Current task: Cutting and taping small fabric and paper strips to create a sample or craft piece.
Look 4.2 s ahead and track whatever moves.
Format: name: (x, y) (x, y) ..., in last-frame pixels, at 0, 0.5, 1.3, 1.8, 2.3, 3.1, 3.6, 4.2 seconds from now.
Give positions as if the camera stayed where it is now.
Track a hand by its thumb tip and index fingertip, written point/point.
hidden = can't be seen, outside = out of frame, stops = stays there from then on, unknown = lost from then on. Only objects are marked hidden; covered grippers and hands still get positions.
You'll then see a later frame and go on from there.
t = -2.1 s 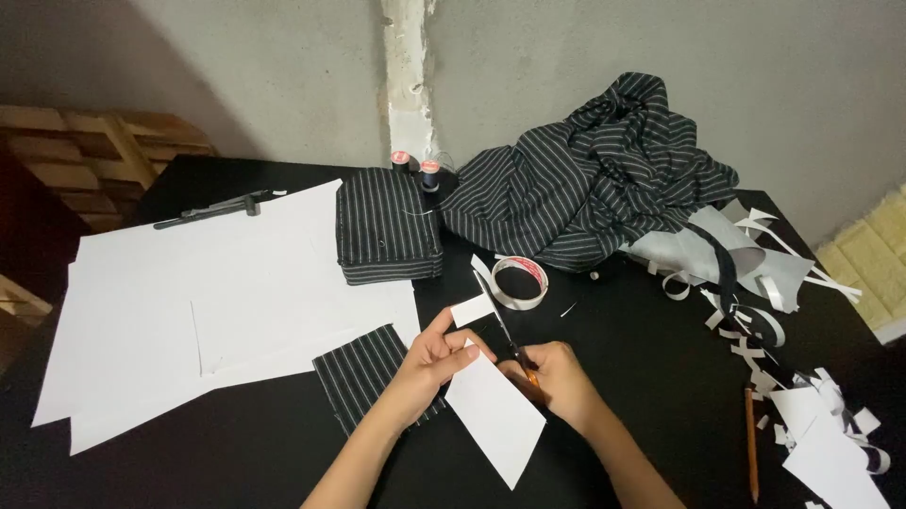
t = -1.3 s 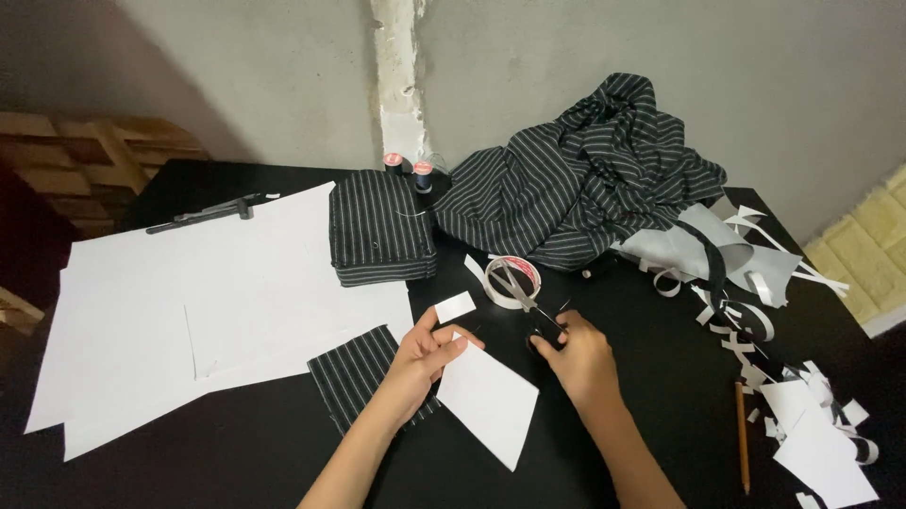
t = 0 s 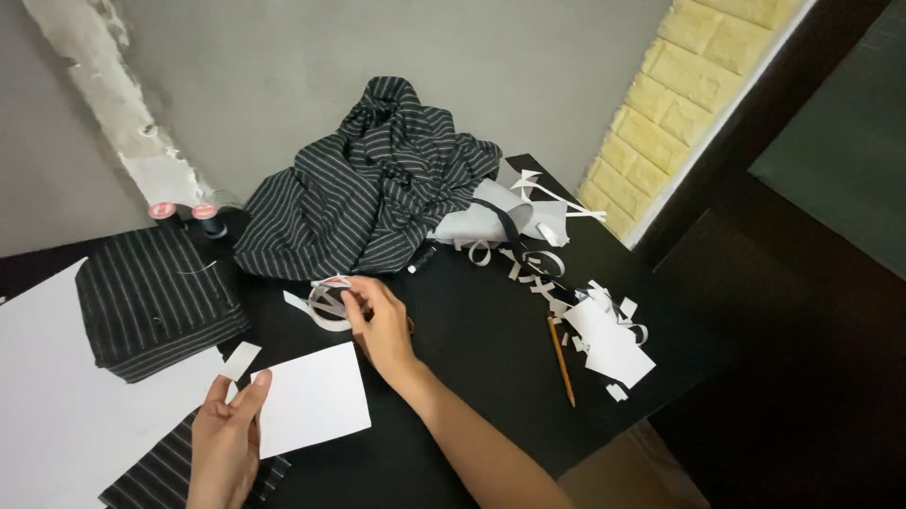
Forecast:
small white paper card: (311, 397) (320, 404) (311, 411) (308, 434) (305, 458) (281, 428) (263, 397) (270, 399)
white tape strip: (241, 361) (249, 360) (245, 361) (231, 394) (214, 432) (201, 374) (197, 352) (208, 353)
tiny white tape snippet: hidden (386, 351) (349, 342) (310, 335) (332, 356) hidden hidden hidden
left hand: (262, 376)/(249, 384) (273, 378)/(255, 380) (267, 387)/(241, 365) unknown
right hand: (347, 296)/(346, 282) (391, 358)/(386, 358) (351, 370)/(350, 347) (320, 372)/(311, 344) (348, 385)/(338, 363) (289, 386)/(283, 389) (269, 360)/(271, 361) (271, 366)/(276, 367)

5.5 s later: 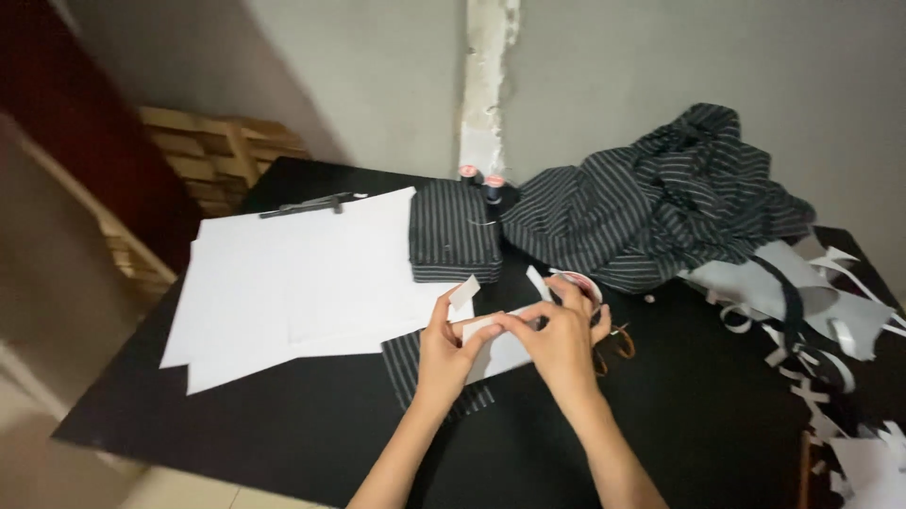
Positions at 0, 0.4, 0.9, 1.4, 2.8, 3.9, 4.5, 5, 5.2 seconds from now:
orange-handled scissors: (612, 344) (612, 344) (589, 326) (590, 326) (554, 366) (621, 339) (616, 337) (566, 365) (563, 361)
small white paper card: (501, 345) (501, 365) (511, 385) (515, 387) (513, 406) (518, 427) (517, 434) (488, 420) (488, 422)
white tape strip: (464, 291) (459, 295) (474, 293) (501, 299) (514, 305) (559, 328) (556, 332) (529, 303) (533, 308)
left hand: (499, 331)/(472, 290) (493, 343)/(465, 296) (500, 347)/(480, 300) (511, 342)/(513, 304) (525, 360)/(527, 318) (533, 388)/(539, 320) (533, 400)/(551, 334) (510, 375)/(523, 312) (510, 380)/(524, 315)
right hand: (499, 319)/(521, 321) (497, 336)/(502, 325) (594, 310)/(581, 306) (589, 356)/(619, 329) (530, 381)/(546, 392) (580, 341)/(577, 336) (582, 336)/(587, 333) (540, 371)/(575, 388) (539, 371)/(573, 389)

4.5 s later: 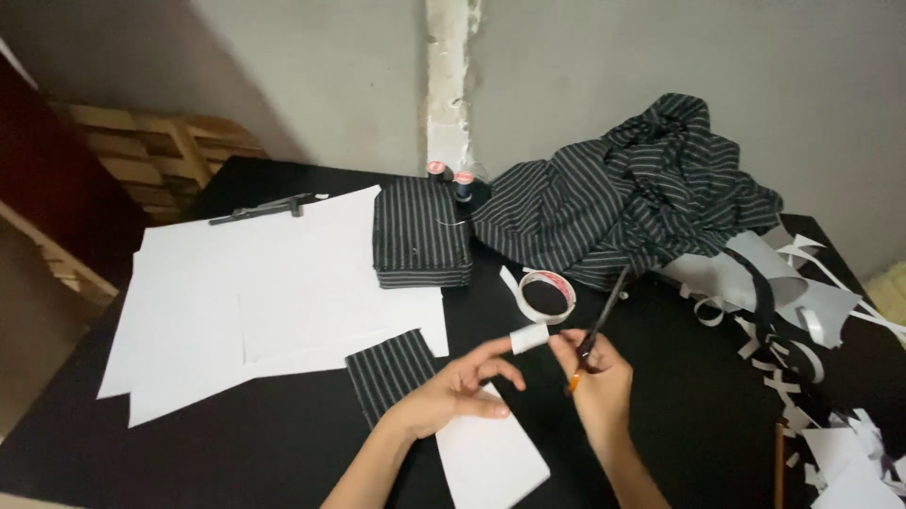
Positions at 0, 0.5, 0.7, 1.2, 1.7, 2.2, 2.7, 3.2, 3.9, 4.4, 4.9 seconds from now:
orange-handled scissors: (590, 339) (551, 370) (555, 363) (557, 365) (562, 360) (569, 346) (568, 348) (580, 323) (530, 294) stops
small white paper card: (490, 452) (458, 439) (458, 442) (462, 443) (460, 438) (462, 428) (462, 429) (461, 428) (480, 374) (485, 349) (478, 360)
white tape strip: (528, 338) (499, 311) (503, 315) (507, 318) (502, 310) (504, 310) (505, 311) (499, 311) (438, 279) (420, 278) (438, 282)
left hand: (505, 414)/(523, 341) (480, 390)/(493, 320) (481, 395)/(494, 323) (484, 396)/(500, 327) (484, 392)/(495, 320) (486, 389)/(498, 319) (484, 389)/(499, 320) (485, 386)/(498, 317) (461, 338)/(434, 287) (471, 336)/(419, 285) (468, 344)/(435, 290)
right hand: (556, 340)/(561, 337) (513, 380)/(550, 397) (512, 380)/(547, 397) (514, 378)/(531, 399) (514, 378)/(536, 400) (510, 375)/(549, 399) (510, 375)/(542, 397) (535, 358)/(569, 388) (551, 299)/(550, 296) (547, 290)/(550, 291) (500, 333)/(503, 334)

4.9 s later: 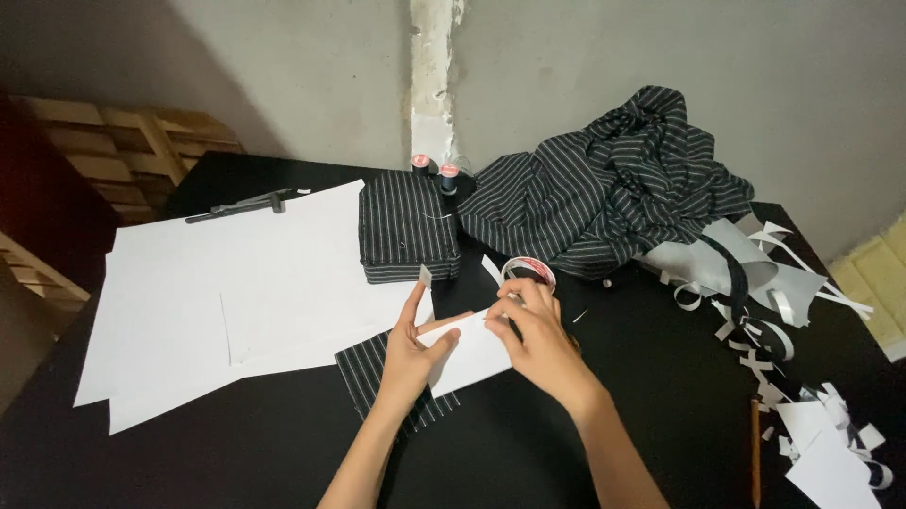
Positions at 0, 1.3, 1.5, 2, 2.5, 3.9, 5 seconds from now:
orange-handled scissors: (518, 279) (518, 279) (518, 279) (518, 279) (518, 279) (499, 348) (502, 346)
small white paper card: (467, 352) (465, 362) (465, 362) (474, 355) (477, 373) (426, 402) (437, 411)
white tape strip: (425, 276) (449, 287) (453, 291) (446, 288) (449, 292) (453, 289) (465, 300)
left hand: (457, 336)/(421, 284) (459, 355)/(440, 303) (464, 351)/(448, 300) (459, 347)/(443, 297) (469, 350)/(445, 301) (441, 360)/(447, 297) (454, 368)/(465, 305)
right hand: (488, 325)/(490, 326) (490, 331)/(497, 330) (490, 329)/(499, 329) (485, 327)/(488, 311) (488, 331)/(484, 337) (479, 373)/(497, 382) (505, 373)/(522, 396)

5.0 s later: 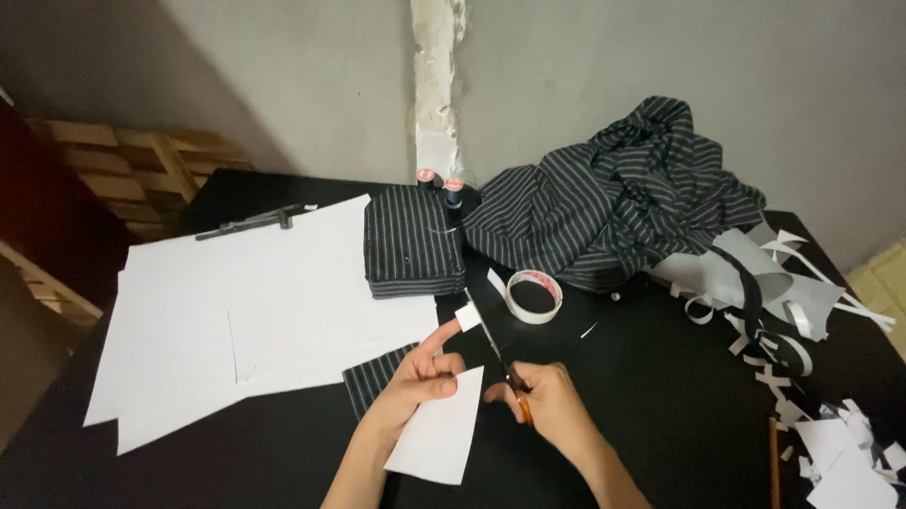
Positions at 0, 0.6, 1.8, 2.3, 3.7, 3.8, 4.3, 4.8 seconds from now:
orange-handled scissors: (503, 365) (552, 331) (562, 335) stops
small white paper card: (439, 430) (421, 413) (448, 325) (487, 367) (483, 373) (483, 372) (488, 368) (467, 377)
white tape strip: (467, 317) (451, 314) (389, 292) (442, 305) (454, 309) (457, 311) (452, 314) (409, 293)
tiny white tape snippet: hidden (536, 290) (523, 287) (495, 306) (474, 347) (474, 348) (469, 351) hidden
left hand: (456, 386)/(467, 321) (439, 374)/(452, 316) (422, 329)/(387, 298) (467, 355)/(441, 306) (471, 357)/(455, 309) (473, 360)/(457, 310) (472, 361)/(453, 316) (428, 336)/(406, 299)
right hand: (509, 390)/(525, 414) (551, 362)/(573, 354) (480, 333)/(522, 291) (504, 341)/(495, 309) (485, 348)/(489, 352) (485, 349)/(489, 353) (476, 352)/(510, 357) (574, 304)/(569, 307)

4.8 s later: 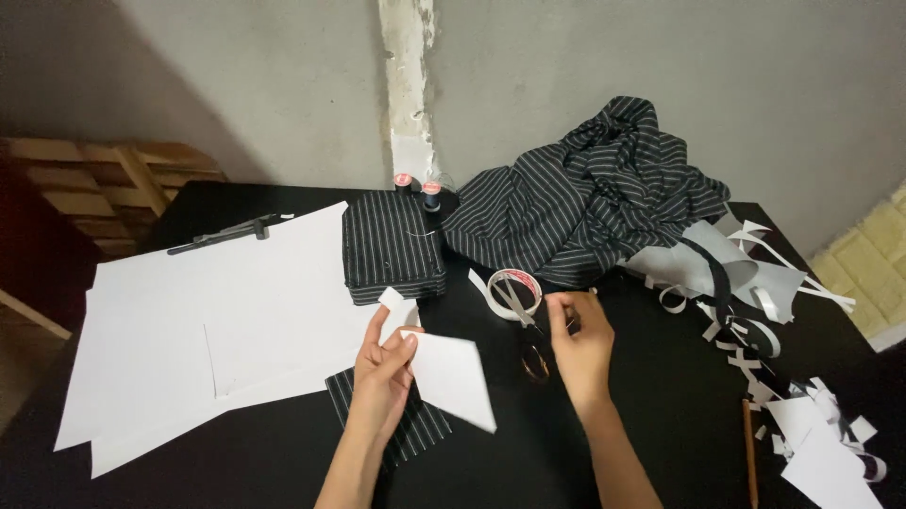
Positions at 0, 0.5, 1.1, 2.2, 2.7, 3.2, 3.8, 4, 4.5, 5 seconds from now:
orange-handled scissors: (529, 325) (529, 325) (529, 325) (467, 356) (437, 379) (443, 373) (503, 324) (514, 318) stops
small white paper card: (452, 379) (499, 443) (432, 440) (404, 420) (414, 418) (416, 417) (406, 426) (405, 432) (441, 457) (449, 376)
white tape strip: (391, 298) (475, 334) (464, 340) (409, 317) (413, 319) (410, 318) (412, 314) (422, 309) (476, 330) (485, 309)
left hand: (411, 340)/(388, 304) (482, 392)/(481, 336) (453, 346)/(458, 348) (405, 328)/(402, 334) (408, 331)/(412, 336) (408, 330)/(413, 333) (410, 330)/(412, 328) (416, 329)/(426, 318) (460, 354)/(473, 340) (416, 332)/(422, 336)
right hand: (554, 301)/(548, 304) (481, 337)/(477, 332) (473, 344)/(473, 345) (475, 369)/(468, 379) (439, 397)/(473, 405) (448, 392)/(467, 408) (482, 336)/(497, 343) (511, 338)/(528, 329) (482, 342)/(476, 336) (478, 351)/(489, 314)

